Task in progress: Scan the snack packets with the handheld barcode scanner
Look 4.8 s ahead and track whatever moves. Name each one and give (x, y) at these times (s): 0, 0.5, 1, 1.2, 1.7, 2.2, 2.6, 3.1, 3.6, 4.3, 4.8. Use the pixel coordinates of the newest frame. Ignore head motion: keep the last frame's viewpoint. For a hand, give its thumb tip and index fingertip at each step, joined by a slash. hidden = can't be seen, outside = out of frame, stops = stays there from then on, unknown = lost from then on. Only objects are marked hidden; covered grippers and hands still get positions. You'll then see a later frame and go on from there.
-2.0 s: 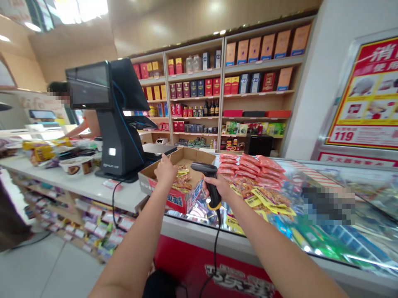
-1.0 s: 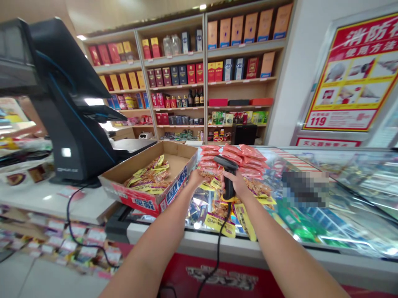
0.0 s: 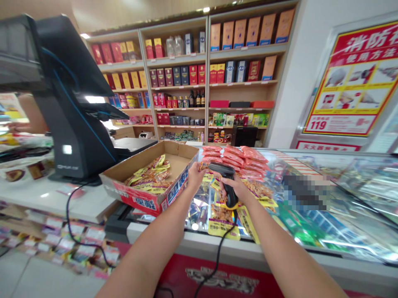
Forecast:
black handheld barcode scanner: (227, 180) (228, 178) (189, 174) (184, 178) (233, 172) (231, 175) (230, 178) (230, 179) (227, 178) (187, 178) (268, 179)
yellow snack packet: (205, 167) (204, 164) (151, 151) (151, 170) hidden hidden hidden hidden hidden hidden hidden
yellow snack packet: hidden hidden hidden hidden (219, 175) (216, 175) (210, 170) (210, 170) (208, 169) hidden hidden
pile of yellow snack packets: (241, 204) (241, 204) (241, 204) (241, 204) (241, 204) (241, 204) (241, 204) (241, 204) (241, 204) (241, 204) (237, 195)
left hand: (206, 170)/(203, 167) (204, 166)/(201, 162) (157, 154)/(143, 141) (147, 154)/(133, 140) (212, 173)/(215, 168) (216, 176)/(214, 176) (204, 167)/(203, 169) (204, 167)/(203, 169) (200, 166)/(201, 167) (146, 156)/(133, 145) (258, 231)/(256, 197)
right hand: (220, 179)/(221, 184) (221, 176)/(222, 179) (181, 172)/(182, 175) (176, 177)/(175, 178) (228, 170)/(228, 175) (226, 173)/(226, 179) (223, 176)/(221, 177) (223, 177)/(224, 181) (219, 175)/(219, 179) (179, 177)/(180, 180) (261, 175)/(258, 178)

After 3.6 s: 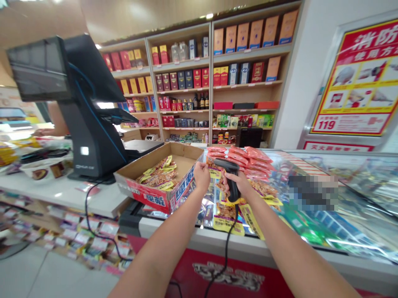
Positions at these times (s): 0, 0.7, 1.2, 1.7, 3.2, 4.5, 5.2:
black handheld barcode scanner: (231, 176) (194, 176) (272, 178) (236, 181) (237, 179) (218, 167) (239, 168)
pile of yellow snack packets: (244, 201) (244, 201) (241, 192) (221, 186) (215, 188) stops
left hand: (206, 166)/(206, 167) (156, 156)/(144, 146) (263, 228)/(261, 196) (224, 189)/(222, 190) (213, 167)/(208, 164) (193, 160)/(195, 156) (228, 172)/(224, 173)
right hand: (224, 174)/(224, 177) (187, 174)/(188, 178) (265, 174)/(263, 177) (231, 176)/(230, 179) (230, 178)/(231, 185) (211, 165)/(212, 168) (235, 165)/(234, 167)

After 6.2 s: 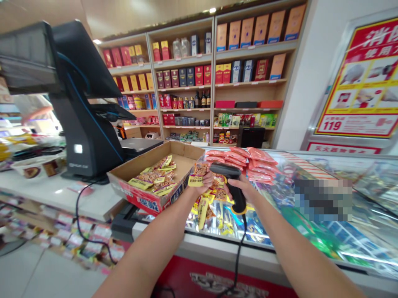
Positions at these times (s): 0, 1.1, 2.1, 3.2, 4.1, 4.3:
black handheld barcode scanner: (233, 182) (230, 174) (234, 166) (226, 181) (212, 166) (200, 166)
yellow snack packet: (198, 174) (205, 163) hidden hidden hidden hidden
yellow snack packet: hidden hidden (210, 183) (207, 173) (185, 151) (161, 151)
left hand: (206, 167)/(204, 175) (204, 160)/(204, 162) (213, 193)/(205, 179) (208, 173)/(204, 169) (186, 153)/(176, 142) (161, 153)/(147, 140)
right hand: (228, 181)/(228, 183) (224, 173)/(224, 175) (228, 162)/(228, 165) (219, 181)/(222, 186) (204, 165)/(207, 170) (192, 165)/(193, 167)

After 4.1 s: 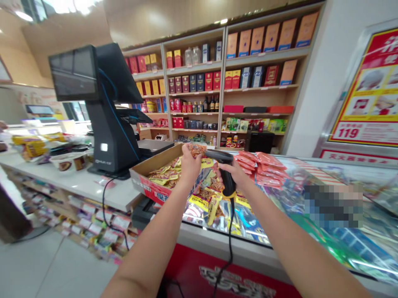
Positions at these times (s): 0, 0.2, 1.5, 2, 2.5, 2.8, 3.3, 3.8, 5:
black handheld barcode scanner: (225, 167) (213, 166) (244, 179) (244, 178) (240, 182) (240, 182) (240, 180) (213, 173) (238, 183)
yellow snack packet: (198, 152) (177, 152) hidden hidden hidden hidden hidden hidden hidden
yellow snack packet: hidden hidden (216, 199) (212, 174) (217, 171) (218, 172) (217, 169) hidden hidden
left hand: (199, 155)/(191, 144) (177, 154)/(165, 141) (217, 202)/(209, 185) (216, 177)/(214, 176) (217, 173)/(217, 172) (219, 173)/(218, 173) (215, 169)/(214, 166) (179, 157)/(168, 147) (219, 176)/(213, 171)
right hand: (217, 166)/(220, 170) (206, 165)/(207, 167) (238, 174)/(238, 177) (240, 175)/(239, 177) (235, 180)/(235, 182) (233, 180)/(235, 185) (234, 177)/(234, 179) (206, 172)/(205, 173) (232, 183)/(235, 186)

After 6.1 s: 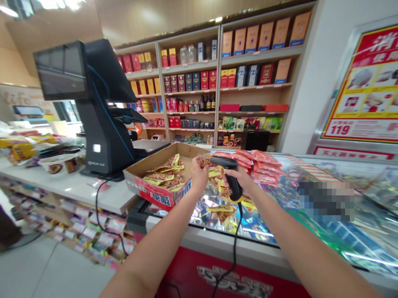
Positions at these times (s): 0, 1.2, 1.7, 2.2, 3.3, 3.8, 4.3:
black handheld barcode scanner: (230, 174) (244, 174) (239, 180) (240, 180) (219, 166) (245, 172) (245, 177)
left hand: (207, 166)/(202, 157) (222, 181)/(219, 179) (214, 171)/(210, 168) (215, 172)/(211, 168) (185, 152)/(174, 139) (221, 174)/(219, 172) unknown
right hand: (224, 171)/(225, 174) (240, 170)/(238, 173) (233, 178)/(234, 182) (234, 177)/(235, 182) (213, 165)/(214, 167) (239, 170)/(240, 174) (238, 175)/(240, 181)

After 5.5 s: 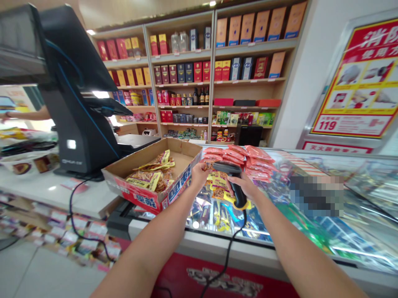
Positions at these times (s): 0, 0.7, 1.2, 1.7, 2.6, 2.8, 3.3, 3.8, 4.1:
black handheld barcode scanner: (234, 180) (214, 160) (221, 165) (233, 173) (233, 178) (232, 178) (231, 178) (203, 166) (202, 168)
yellow snack packet: (210, 169) (181, 149) hidden hidden hidden hidden hidden hidden hidden
yellow snack packet: hidden hidden hidden (213, 175) (203, 158) (203, 159) (203, 159) (166, 148) hidden
left hand: (210, 170)/(207, 173) (179, 147)/(161, 135) (198, 157)/(199, 143) (210, 183)/(208, 177) (200, 162)/(197, 160) (200, 162)/(197, 160) (201, 162)/(197, 159) (165, 149)/(155, 143) (162, 150)/(148, 141)
right hand: (227, 179)/(231, 185) (206, 159)/(207, 162) (214, 162)/(215, 165) (226, 171)/(227, 175) (225, 178)/(229, 181) (225, 179)/(230, 184) (224, 178)/(227, 181) (195, 164)/(198, 167) (193, 168)/(196, 169)

